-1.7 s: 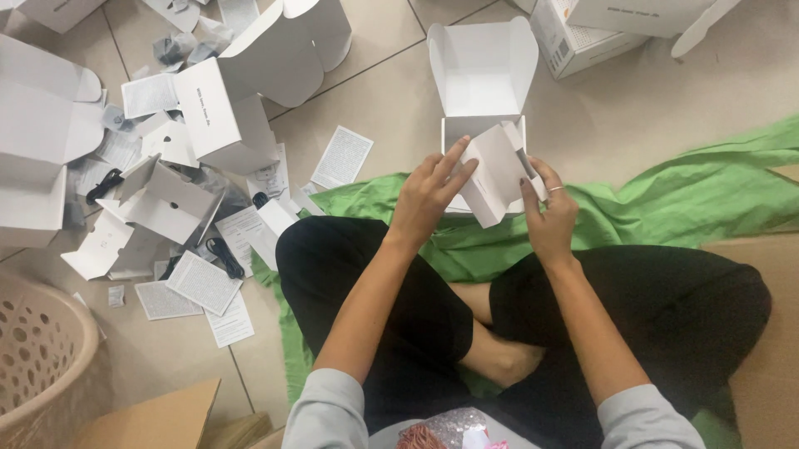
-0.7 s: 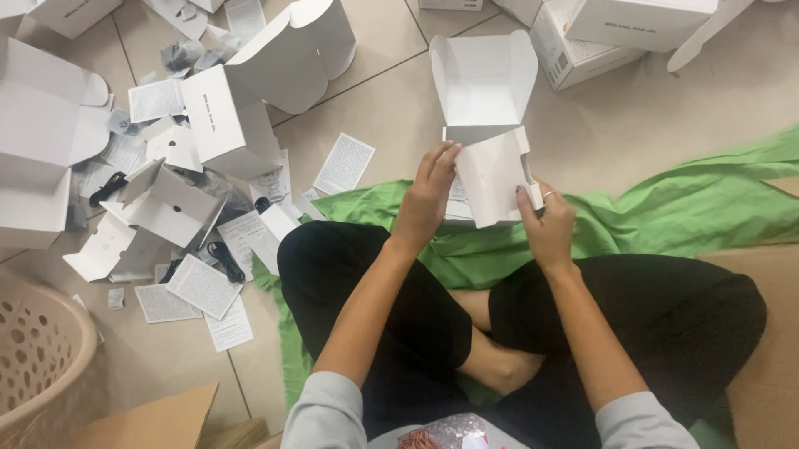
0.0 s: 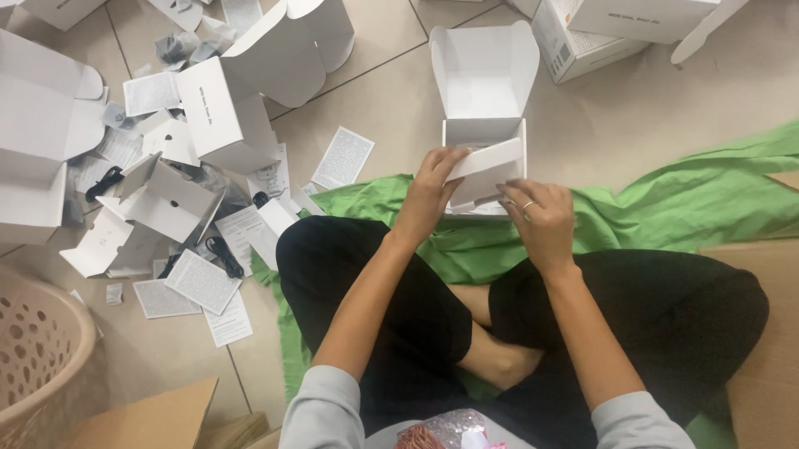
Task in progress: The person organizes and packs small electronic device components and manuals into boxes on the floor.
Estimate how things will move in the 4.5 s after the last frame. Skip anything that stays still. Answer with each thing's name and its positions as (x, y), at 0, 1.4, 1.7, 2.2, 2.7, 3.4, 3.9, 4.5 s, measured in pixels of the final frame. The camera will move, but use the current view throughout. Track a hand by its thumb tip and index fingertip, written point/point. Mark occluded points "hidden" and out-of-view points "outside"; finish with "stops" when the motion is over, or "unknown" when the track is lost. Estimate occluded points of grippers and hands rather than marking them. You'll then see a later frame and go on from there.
folded white cardboard insert with slot: (486, 173) (479, 164) (480, 169) (477, 157) (465, 170) (465, 170) (465, 170) hidden
white cardboard insert with round notches: (169, 202) (169, 202) (169, 202) (169, 202) (169, 202) (182, 215) (164, 182) (489, 154)
left hand: (463, 179)/(464, 148) (444, 196)/(454, 187) (451, 200)/(451, 199) (452, 194)/(459, 187) (276, 215)/(267, 204) (236, 252)/(237, 240) (141, 224)/(135, 221) (436, 159)/(439, 145)
right hand: (503, 205)/(502, 187) (499, 200)/(499, 190) (500, 196)/(499, 191) (496, 188)/(497, 181) (293, 207)/(283, 198) (233, 260)/(226, 247) (224, 225)/(235, 177) (514, 172)/(551, 131)

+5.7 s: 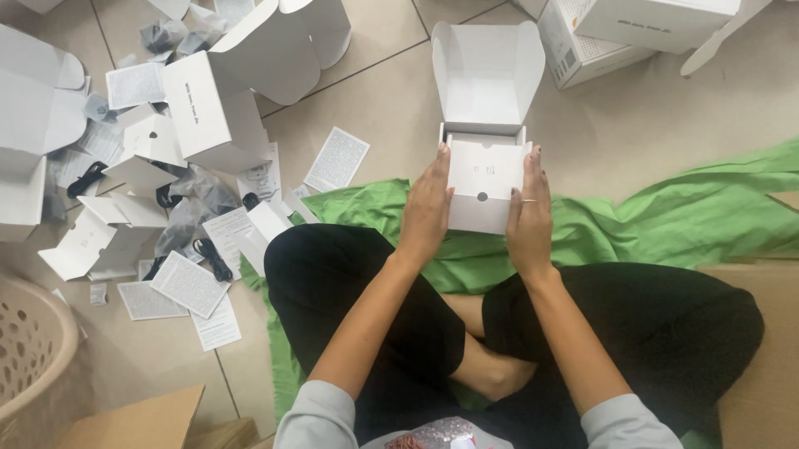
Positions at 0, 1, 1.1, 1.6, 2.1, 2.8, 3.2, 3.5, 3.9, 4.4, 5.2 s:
white cardboard insert with round notches: (483, 178) (485, 169) (484, 169) (483, 169) (481, 171) (480, 167) (480, 167) (482, 166) (482, 167) (487, 165) (491, 164)
left hand: (450, 189)/(442, 147) (427, 201)/(444, 151) (433, 196)/(440, 150) (441, 190)/(433, 147) (433, 204)/(427, 160) (436, 195)/(428, 152) (436, 195)/(429, 152) (435, 193)/(432, 155) (432, 199)/(428, 155) (448, 189)/(437, 155) (448, 185)/(442, 154)
right hand: (515, 190)/(532, 155) (514, 188)/(530, 153) (514, 190)/(529, 154) (502, 209)/(526, 159) (513, 203)/(525, 160) (518, 200)/(526, 160) (521, 192)/(528, 158) (518, 190)/(548, 153) (525, 191)/(522, 161) (525, 191)/(529, 163) (524, 192)/(527, 170)

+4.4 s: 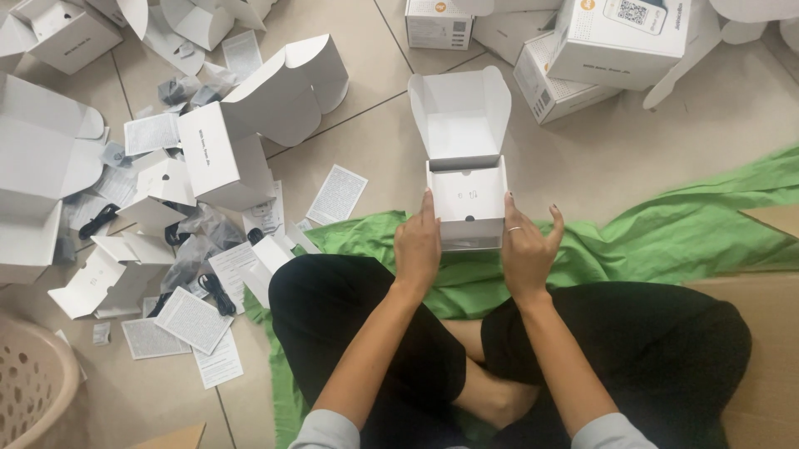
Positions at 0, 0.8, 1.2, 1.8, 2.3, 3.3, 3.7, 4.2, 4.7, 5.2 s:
right hand: (508, 219)/(508, 193) (507, 220)/(508, 200) (508, 217)/(508, 199) (509, 217)/(506, 200) (506, 217)/(506, 198) (501, 209)/(507, 183) (502, 205)/(510, 189) (497, 206)/(505, 182) (499, 204)/(505, 181) (505, 209)/(508, 183)

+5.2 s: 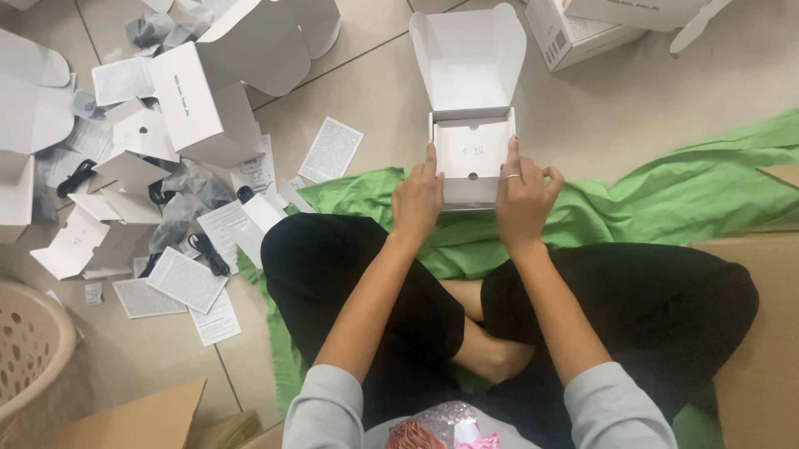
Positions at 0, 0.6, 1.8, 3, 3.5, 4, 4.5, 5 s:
white cardboard insert with round notches: (473, 155) (468, 152) (463, 144) stops
left hand: (441, 175)/(427, 143) (435, 171)/(425, 147) (434, 167)/(420, 138) (435, 159)/(425, 172) (432, 157)/(423, 168) (432, 157)/(424, 162) (437, 159)/(425, 168) (437, 158)/(426, 171)
right hand: (507, 169)/(513, 140) (505, 166)/(510, 135) (503, 163)/(504, 126) (490, 138)/(513, 97) (496, 142)/(509, 95) (501, 145)/(515, 99) (495, 154)/(513, 102) (504, 144)/(506, 100)

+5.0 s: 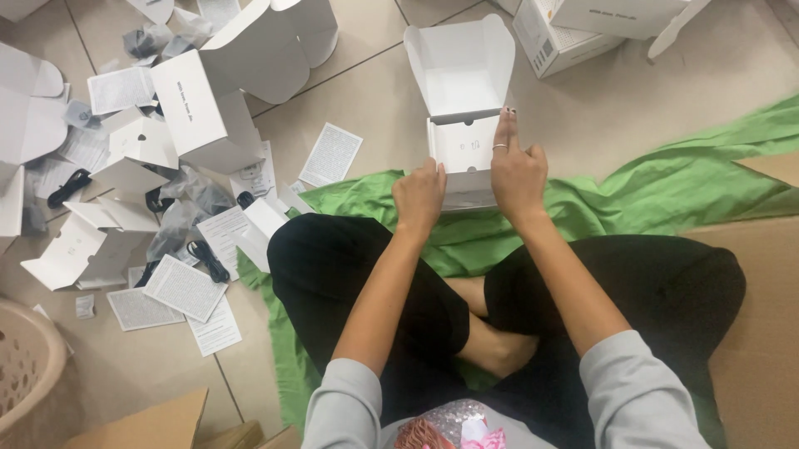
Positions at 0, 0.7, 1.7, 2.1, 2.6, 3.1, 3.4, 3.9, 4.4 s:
white product box with hinged lid: (466, 128) (474, 129) (474, 129) (474, 131) (471, 129) (470, 129) (467, 129) (466, 145) (465, 140)
white cardboard insert with round notches: (468, 148) (467, 140) (483, 155) (476, 163) (474, 160) (476, 156) (470, 153) (471, 176) (467, 168)
left hand: (442, 165)/(431, 177) (429, 148)/(427, 164) (451, 169)/(438, 183) (448, 169)/(428, 132) (434, 183)/(424, 138) (442, 185)/(426, 139) (430, 188)/(423, 141) (434, 212)/(418, 152) (438, 187)/(428, 148)
right hand: (507, 152)/(511, 110) (534, 152)/(538, 115) (516, 174)/(536, 141) (511, 173)/(522, 142) (512, 180)/(521, 137) (509, 173)/(526, 135) (511, 169)/(516, 129) (505, 189)/(517, 151) (497, 185)/(506, 155)

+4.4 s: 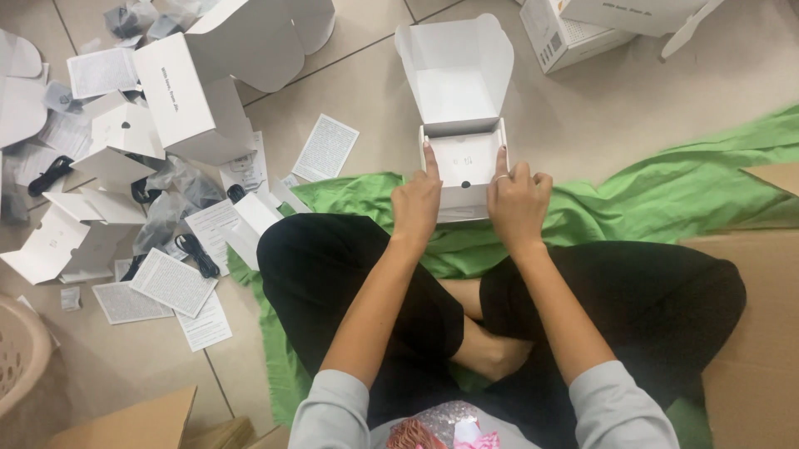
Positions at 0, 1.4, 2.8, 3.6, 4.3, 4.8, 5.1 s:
white product box with hinged lid: (461, 135) (483, 147) (484, 180) (480, 168) (505, 155) (493, 150) (484, 151)
white cardboard insert with round notches: (463, 163) (478, 176) hidden hidden hidden hidden hidden
left hand: (433, 183)/(422, 143) (427, 195)/(433, 147) (440, 190)/(448, 179) (439, 219)/(428, 150) (482, 183)/(457, 138) (472, 191)/(455, 140) (462, 176)/(447, 140)
right hand: (493, 181)/(503, 150) (512, 128)/(518, 136) (515, 192)/(520, 180) (496, 193)/(496, 189) (544, 191)/(560, 154) (546, 173)/(535, 160) (515, 164)/(523, 159)

